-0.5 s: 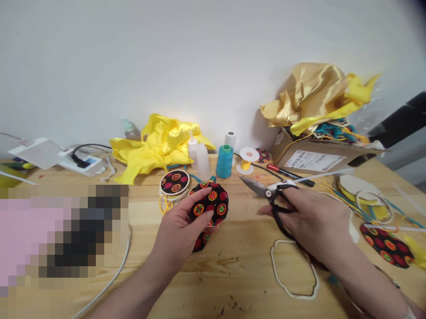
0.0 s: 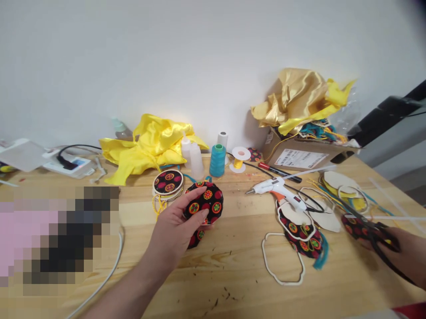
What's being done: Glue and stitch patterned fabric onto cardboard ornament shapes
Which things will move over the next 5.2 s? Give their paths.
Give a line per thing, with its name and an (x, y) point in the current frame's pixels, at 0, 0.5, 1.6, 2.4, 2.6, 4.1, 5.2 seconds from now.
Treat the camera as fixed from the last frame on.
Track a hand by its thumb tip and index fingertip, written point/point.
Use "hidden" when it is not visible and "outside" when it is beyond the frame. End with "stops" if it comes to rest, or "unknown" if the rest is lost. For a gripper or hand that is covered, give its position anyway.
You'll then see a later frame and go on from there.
black scissors: (301, 202) (364, 221) stops
patterned fabric on cardboard shape: (204, 203) (213, 212) (232, 204) (229, 234) (219, 199) (227, 225) (227, 225)
white cardboard outline frame: (284, 259) (284, 259) (284, 259) (284, 259) (284, 259) (284, 259) (321, 249)
pile of patterned fabric and cardboard cutouts: (299, 227) (299, 227) (299, 227) (299, 227) (299, 227) (299, 227) (318, 203)
left hand: (210, 207)/(204, 187) (218, 217)/(209, 187) (218, 214)/(217, 195) (218, 220)/(219, 221) (208, 203)/(204, 203) (212, 211)/(204, 233) (204, 206)/(202, 224)

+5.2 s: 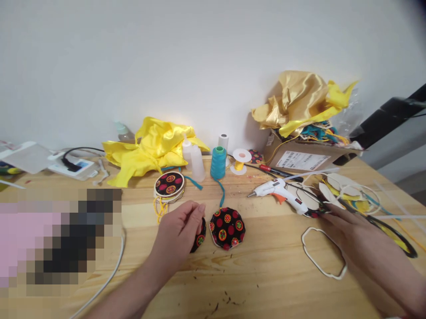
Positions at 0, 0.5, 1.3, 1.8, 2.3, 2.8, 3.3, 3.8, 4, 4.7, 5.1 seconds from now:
black patterned fabric round: (198, 235) (192, 232) (229, 239) (231, 241) (225, 234) (224, 238) (219, 237) stops
white cardboard outline frame: (324, 253) (333, 253) (352, 251) stops
pile of patterned fabric and cardboard cutouts: (321, 206) (315, 198) stops
left hand: (205, 208)/(203, 226) (196, 220)/(196, 203) (223, 233)/(222, 240) (220, 226)/(220, 241) (219, 218)/(224, 220) (227, 226)/(228, 226) (224, 221)/(228, 225) (224, 222)/(235, 221) (224, 221)/(236, 219) (219, 216)/(226, 214) (220, 218)/(228, 217)
right hand: (336, 231)/(318, 218) (320, 249)/(301, 242) (239, 236)/(238, 244) (231, 230)/(225, 223) (227, 217)/(221, 215) (227, 213)/(226, 226) (234, 220)/(230, 225) (236, 217)/(233, 223) (235, 214)/(234, 222) (232, 209)/(226, 213) (235, 206)/(232, 214)

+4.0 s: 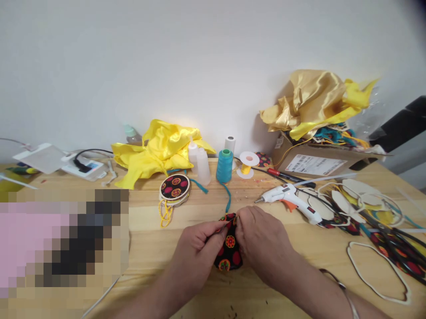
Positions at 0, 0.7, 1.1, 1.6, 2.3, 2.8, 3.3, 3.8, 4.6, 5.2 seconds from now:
black patterned fabric round: (228, 244) (227, 243) (227, 245) (226, 251) (227, 247) (227, 238) (225, 254) (225, 254) (226, 242) (228, 251)
left hand: (231, 229)/(243, 228) (226, 224)/(233, 222) (226, 226)/(235, 225) (231, 230)/(241, 235) (228, 225)/(240, 229) (224, 222)/(230, 213) (228, 230)/(235, 219) (228, 233)/(236, 225) (227, 226)/(233, 220) (229, 232)/(239, 224)
right hand: (242, 221)/(240, 230) (240, 216)/(233, 221) (242, 213)/(239, 221) (237, 229)/(232, 229) (246, 204)/(244, 219) (237, 217)/(242, 234) (239, 229)/(230, 227) (237, 232)/(231, 233) (242, 214)/(238, 219) (237, 224)/(232, 227)

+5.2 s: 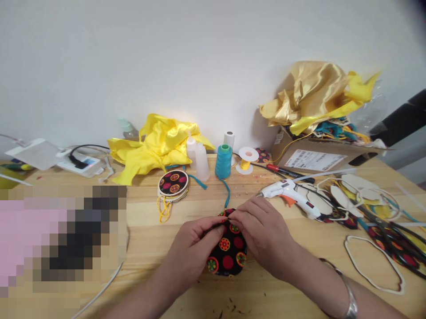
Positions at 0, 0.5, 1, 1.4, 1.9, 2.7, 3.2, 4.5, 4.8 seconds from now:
patterned fabric on cardboard shape: hidden hidden (230, 233) (225, 241) (217, 246) stops
black patterned fabric round: (226, 245) (236, 237) (297, 257) (296, 275) stops
short teal cord: (227, 193) (227, 193) (227, 193) (227, 193) (224, 194) (225, 195) (211, 215) (215, 257) (215, 257)
left hand: (228, 227)/(237, 219) (227, 220)/(231, 233) (220, 215)/(218, 232) (220, 217)/(205, 245) (209, 207)/(205, 234) (200, 198)/(202, 195) (197, 195)/(200, 192) (206, 203)/(206, 199) (209, 205)/(208, 205)
right hand: (236, 219)/(231, 222) (238, 219)/(237, 232) (304, 222)/(294, 227) (239, 167)/(246, 170) (220, 191)/(232, 191) (245, 210)/(230, 190) (242, 220)/(220, 195) (248, 234)/(234, 200) (262, 255)/(251, 224)

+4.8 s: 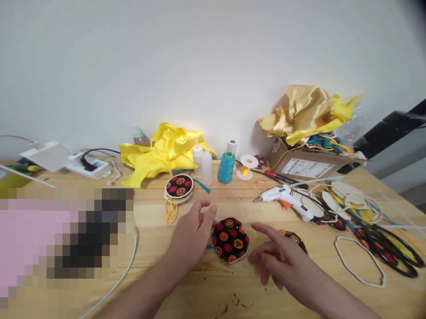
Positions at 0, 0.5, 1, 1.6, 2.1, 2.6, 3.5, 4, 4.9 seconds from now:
patterned fabric on cardboard shape: (230, 240) (229, 227) stops
white spool of yellow cord: (247, 167) (247, 167) (247, 167) (247, 167) (247, 167) (247, 167) (246, 168) (245, 168) (256, 186)
left hand: (216, 206)/(214, 207) (217, 207)/(211, 229) (221, 227)/(224, 229) (216, 213)/(221, 217) (219, 225)/(222, 228) (216, 215)/(220, 215) (223, 228)/(225, 234) (220, 218)/(227, 216) (214, 213)/(222, 206)
right hand: (263, 252)/(252, 225) (259, 220)/(248, 197) (244, 225)/(230, 222) (245, 226)/(231, 221) (245, 226)/(232, 221) (258, 213)/(244, 206) (244, 225)/(232, 223) (256, 167)/(250, 158) (263, 177)/(253, 158)

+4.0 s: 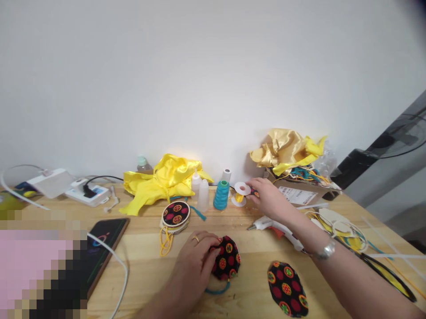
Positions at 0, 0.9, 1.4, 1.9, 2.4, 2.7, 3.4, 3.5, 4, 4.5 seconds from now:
white spool of yellow cord: (240, 195) (250, 215) (240, 243) (269, 253) (262, 281) (292, 222) (253, 195) (251, 197) (243, 200) (252, 196)
left hand: (216, 248)/(223, 246) (211, 243)/(219, 234) (225, 255)/(228, 235) (199, 231)/(202, 215) (239, 289)/(247, 303) (223, 258)/(226, 279) (193, 239)/(204, 247) (189, 241)/(200, 249) (204, 244)/(216, 252) (223, 233)/(226, 244)
right hand: (250, 195)/(244, 186) (255, 206)/(246, 188) (251, 252)/(236, 212) (288, 262)/(265, 218) (303, 301)/(262, 233) (315, 215)/(290, 192) (255, 195)/(258, 179) (249, 195)/(252, 182) (237, 198)/(237, 183) (243, 210)/(246, 222)

